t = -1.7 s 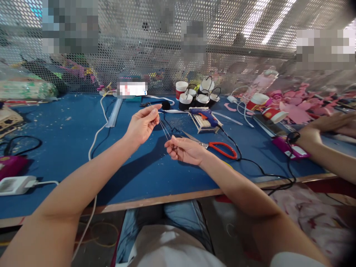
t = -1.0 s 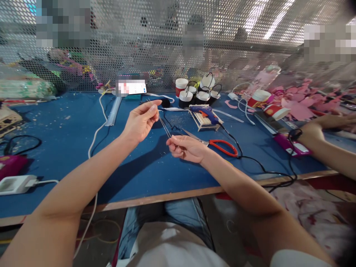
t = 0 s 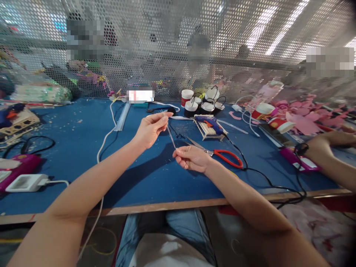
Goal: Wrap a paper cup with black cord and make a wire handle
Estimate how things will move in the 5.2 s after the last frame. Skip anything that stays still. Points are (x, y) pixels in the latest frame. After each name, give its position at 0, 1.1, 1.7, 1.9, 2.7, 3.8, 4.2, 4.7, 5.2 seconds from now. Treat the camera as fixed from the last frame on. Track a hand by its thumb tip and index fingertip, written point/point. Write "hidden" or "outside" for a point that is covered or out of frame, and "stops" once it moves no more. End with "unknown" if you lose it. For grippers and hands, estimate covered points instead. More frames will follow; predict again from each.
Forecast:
thin metal wire: (171, 136) hidden (171, 152) (169, 153) (169, 152) hidden hidden hidden hidden
blue-handled pliers: (156, 111) (156, 111) (156, 111) (152, 109) (152, 85) (205, 125) (202, 130) (194, 135) (188, 137)
left hand: (169, 118)/(172, 115) (181, 144)/(192, 137) (178, 142)/(177, 146) (174, 140)/(175, 145) (174, 140)/(175, 144) (181, 140)/(175, 145) (184, 143)/(183, 150) (181, 137)/(184, 141) (175, 135)/(179, 135)
right hand: (174, 150)/(174, 156) (178, 151)/(182, 157) (164, 109)/(163, 111) (160, 114)/(159, 113) (159, 86)/(161, 90) (196, 135)/(186, 131) (196, 136)/(185, 129) (185, 146)/(183, 133) (184, 146)/(183, 129)

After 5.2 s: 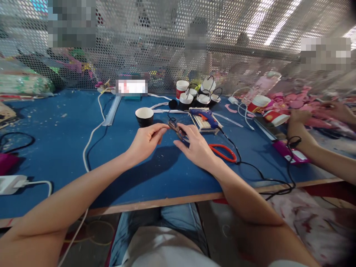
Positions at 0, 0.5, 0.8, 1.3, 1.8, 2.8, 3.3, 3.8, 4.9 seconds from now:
left hand: (166, 129)/(171, 129) (162, 123)/(169, 127) (166, 127)/(171, 131) (167, 130)/(173, 131) (167, 130)/(172, 133) (167, 130)/(170, 140) (164, 127)/(165, 132) (166, 133)/(163, 135) (167, 132)/(164, 134)
right hand: (176, 141)/(176, 123) (176, 140)/(176, 122) (175, 141)/(176, 123) (175, 141)/(176, 124) (175, 142)/(176, 125) (175, 143)/(176, 130) (175, 142)/(176, 127) (173, 146)/(173, 130) (172, 146)/(174, 131)

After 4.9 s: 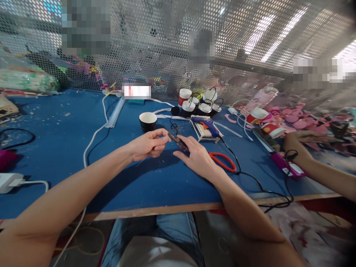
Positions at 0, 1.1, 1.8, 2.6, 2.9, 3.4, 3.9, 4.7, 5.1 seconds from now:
thin metal wire: hidden hidden hidden (152, 164) (153, 163) (151, 158) (152, 157) stops
right hand: (174, 152)/(177, 138) (174, 154)/(176, 136) (175, 153)/(175, 139) (176, 153)/(171, 145) (175, 153)/(172, 144) (175, 152)/(175, 140) (175, 151)/(173, 141) stops

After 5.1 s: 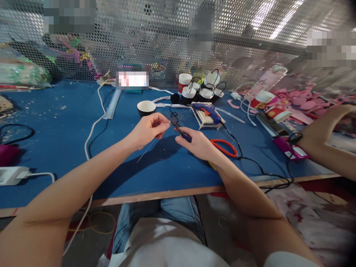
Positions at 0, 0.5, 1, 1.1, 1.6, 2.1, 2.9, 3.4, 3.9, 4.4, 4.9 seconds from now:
thin metal wire: (152, 144) (153, 144) (150, 146) (150, 146) (149, 144) (153, 142) (154, 144) (155, 146) (156, 144) (155, 145) (159, 147)
right hand: (176, 137)/(173, 130) (176, 136)/(173, 133) (177, 138)/(174, 127) (177, 139)/(174, 128) (178, 138)/(177, 125) (178, 138)/(178, 122) (178, 138)/(175, 129) (179, 139)/(174, 131) stops

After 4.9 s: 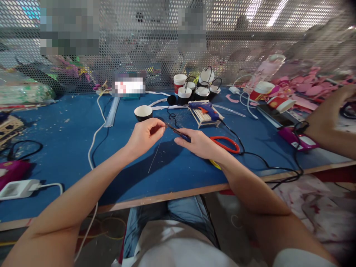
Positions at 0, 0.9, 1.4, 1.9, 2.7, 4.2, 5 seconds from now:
thin metal wire: (157, 151) (156, 151) (157, 151) (156, 177) (153, 152) (145, 148) (161, 130)
blue-handled pliers: (178, 133) (178, 133) (178, 133) (180, 143) (180, 130) stops
left hand: (164, 129)/(165, 129) (165, 129)/(166, 129) (165, 129)/(165, 130) (170, 145)/(163, 150) (171, 124)/(166, 132) (167, 127)/(165, 127) (167, 126)/(164, 128)
right hand: (175, 139)/(172, 134) (175, 140)/(172, 133) (174, 139)/(172, 132) (176, 149)/(168, 136) (177, 135)/(174, 123) (175, 135)/(171, 130) (176, 134)/(174, 125)

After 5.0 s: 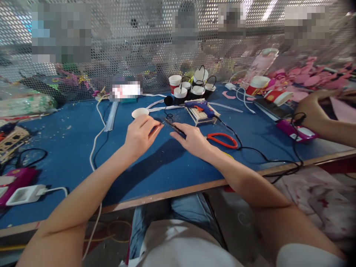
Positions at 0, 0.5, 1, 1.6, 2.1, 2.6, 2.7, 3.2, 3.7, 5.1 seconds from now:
thin metal wire: (157, 131) (160, 137) (151, 145) (155, 142) (154, 142) (156, 136) (156, 137) (154, 140) (154, 136) hidden
left hand: (162, 127)/(160, 128) (160, 126)/(161, 125) (162, 121)/(163, 133) (163, 124)/(160, 130) (161, 124)/(161, 130) (161, 127)/(160, 128) (163, 126)/(160, 130) (161, 123)/(160, 127) (161, 124)/(159, 128) (157, 118)/(156, 125)
right hand: (172, 133)/(170, 125) (174, 129)/(172, 123) (174, 131)/(173, 121) (173, 132)/(173, 122) (170, 134)/(168, 129) (170, 135)/(167, 131) (170, 135)/(169, 129) (170, 135)/(167, 131) (170, 136)/(167, 134) (172, 129)/(170, 126)

